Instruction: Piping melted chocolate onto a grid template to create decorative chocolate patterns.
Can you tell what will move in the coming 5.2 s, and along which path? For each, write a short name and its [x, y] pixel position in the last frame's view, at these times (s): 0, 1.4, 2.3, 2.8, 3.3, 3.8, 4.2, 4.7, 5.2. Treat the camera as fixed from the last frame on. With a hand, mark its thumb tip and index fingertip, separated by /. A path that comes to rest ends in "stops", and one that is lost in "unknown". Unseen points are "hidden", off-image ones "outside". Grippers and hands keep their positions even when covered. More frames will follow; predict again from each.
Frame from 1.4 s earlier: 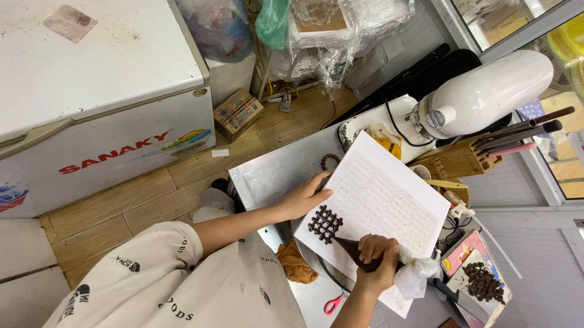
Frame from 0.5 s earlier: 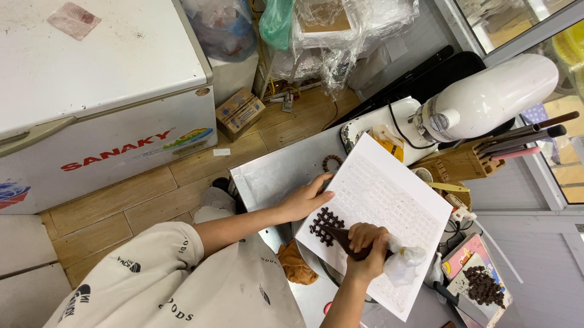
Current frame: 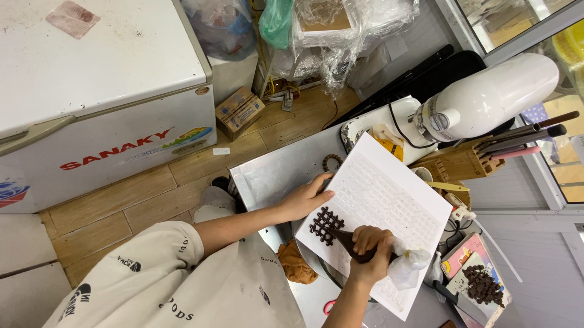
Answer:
chocolate piping bag: [365, 250] [418, 286] [404, 291] [400, 290] [403, 292] [401, 287] [403, 289] [401, 286] [399, 282]
white grid template board: [376, 219] [386, 223] [382, 224] [380, 225] [388, 228] [384, 231] [386, 230] [380, 228] [380, 227]
left hand: [333, 193]/[332, 177] [320, 199]/[341, 193] [337, 210]/[361, 186] [352, 223]/[382, 202] [339, 233]/[383, 215] [327, 232]/[364, 212] [325, 229]/[365, 209] [324, 230]/[364, 208] [322, 231]/[361, 212]
right hand: [390, 237]/[373, 249] [457, 286]/[438, 298] [448, 292]/[424, 302] [445, 292]/[422, 301] [444, 288]/[424, 298] [446, 287]/[426, 296] [446, 287]/[425, 296] [443, 284]/[423, 293] [442, 282]/[421, 290]

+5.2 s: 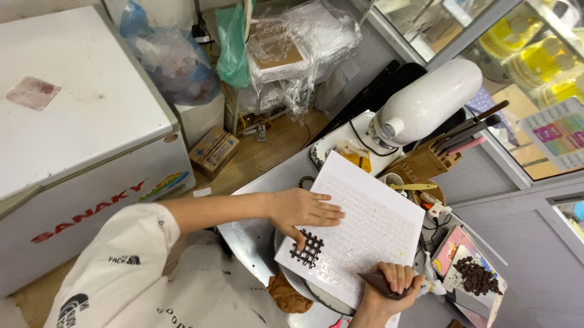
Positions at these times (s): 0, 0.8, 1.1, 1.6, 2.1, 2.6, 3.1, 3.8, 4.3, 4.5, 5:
chocolate piping bag: [386, 286] [390, 280] [385, 284] [367, 248] [361, 244] [362, 243] [366, 247] [386, 267] [367, 260] stops
left hand: [299, 249]/[335, 223] [310, 249]/[342, 220] [291, 186]/[287, 151] [298, 207]/[301, 202] stops
right hand: [425, 278]/[407, 291] [429, 273]/[412, 288] [425, 274]/[408, 286] [403, 238]/[383, 248] [394, 233]/[375, 244] [395, 232]/[375, 243] [406, 238]/[384, 248] [428, 266]/[403, 273] [402, 255]/[381, 262] stops

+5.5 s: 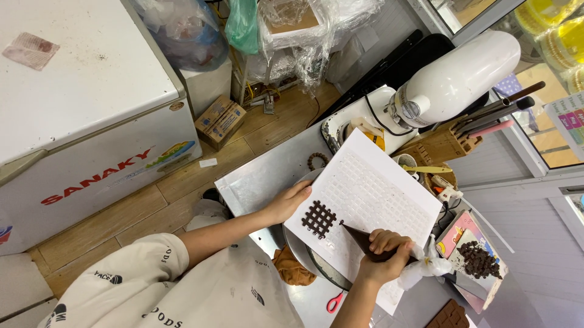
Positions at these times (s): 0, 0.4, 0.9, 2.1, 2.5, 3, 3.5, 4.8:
chocolate piping bag: [379, 247] [377, 250] [375, 253] [369, 260] [371, 259] [377, 265] [383, 271] [389, 262]
right hand: [413, 244]/[391, 251] [411, 244]/[389, 252] [408, 245]/[387, 256] [398, 248]/[380, 260] [399, 248]/[381, 260] [406, 255]/[389, 266] [415, 261]/[396, 272] [419, 252]/[401, 263]

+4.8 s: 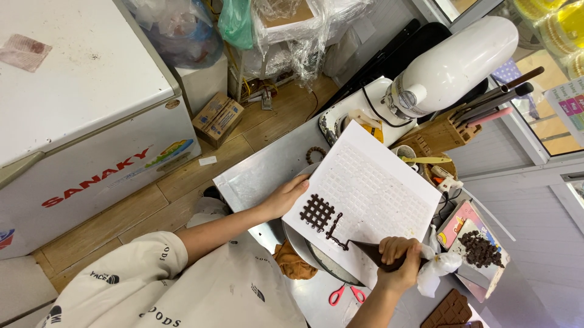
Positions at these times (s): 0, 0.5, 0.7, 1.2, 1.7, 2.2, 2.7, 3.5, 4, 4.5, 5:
chocolate piping bag: [389, 256] [391, 249] [392, 247] [391, 248] [388, 244] [377, 234] [380, 236] [386, 240] [382, 247] [378, 254] [379, 252]
right hand: [418, 245]/[401, 256] [422, 239]/[404, 250] [423, 237]/[405, 248] [422, 237]/[404, 248] [417, 233]/[401, 244] [405, 221]/[389, 233] [409, 224]/[392, 235] [415, 228]/[399, 240] [409, 235]/[395, 247] [401, 240]/[389, 253] [404, 239]/[390, 252]

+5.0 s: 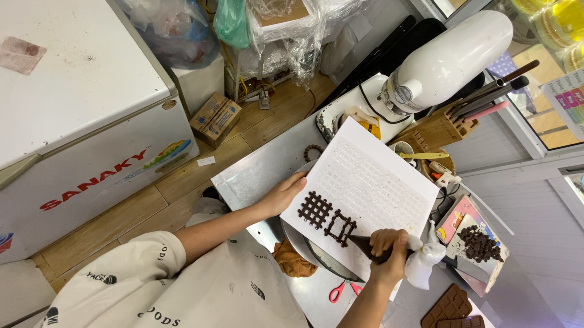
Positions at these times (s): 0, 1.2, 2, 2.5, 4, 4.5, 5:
chocolate piping bag: [378, 249] [372, 237] [385, 248] [367, 243] [382, 255] [387, 258] [391, 251]
right hand: [403, 236]/[388, 248] [398, 223]/[383, 237] [412, 236]/[398, 248] [394, 234]/[378, 244] [410, 245]/[395, 256] [415, 248]/[400, 259] [424, 246]/[405, 256]

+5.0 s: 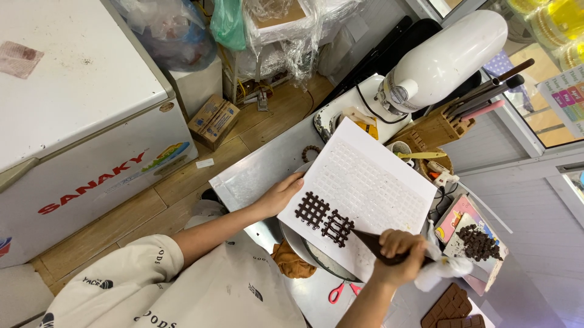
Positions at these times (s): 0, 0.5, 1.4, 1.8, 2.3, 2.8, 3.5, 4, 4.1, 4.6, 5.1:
chocolate piping bag: [389, 249] [373, 232] [372, 240] [369, 246] [367, 252] [376, 245] [365, 228] [367, 229] [367, 229] [383, 231] [404, 240]
right hand: [421, 243]/[403, 254] [399, 224]/[385, 235] [395, 229]/[381, 241] [392, 234]/[379, 246] [387, 239]/[376, 251] [404, 236]/[388, 246] [391, 218]/[375, 228] [395, 217]/[377, 229] [395, 218]/[377, 229] [430, 226]/[405, 234] [446, 234]/[426, 246]

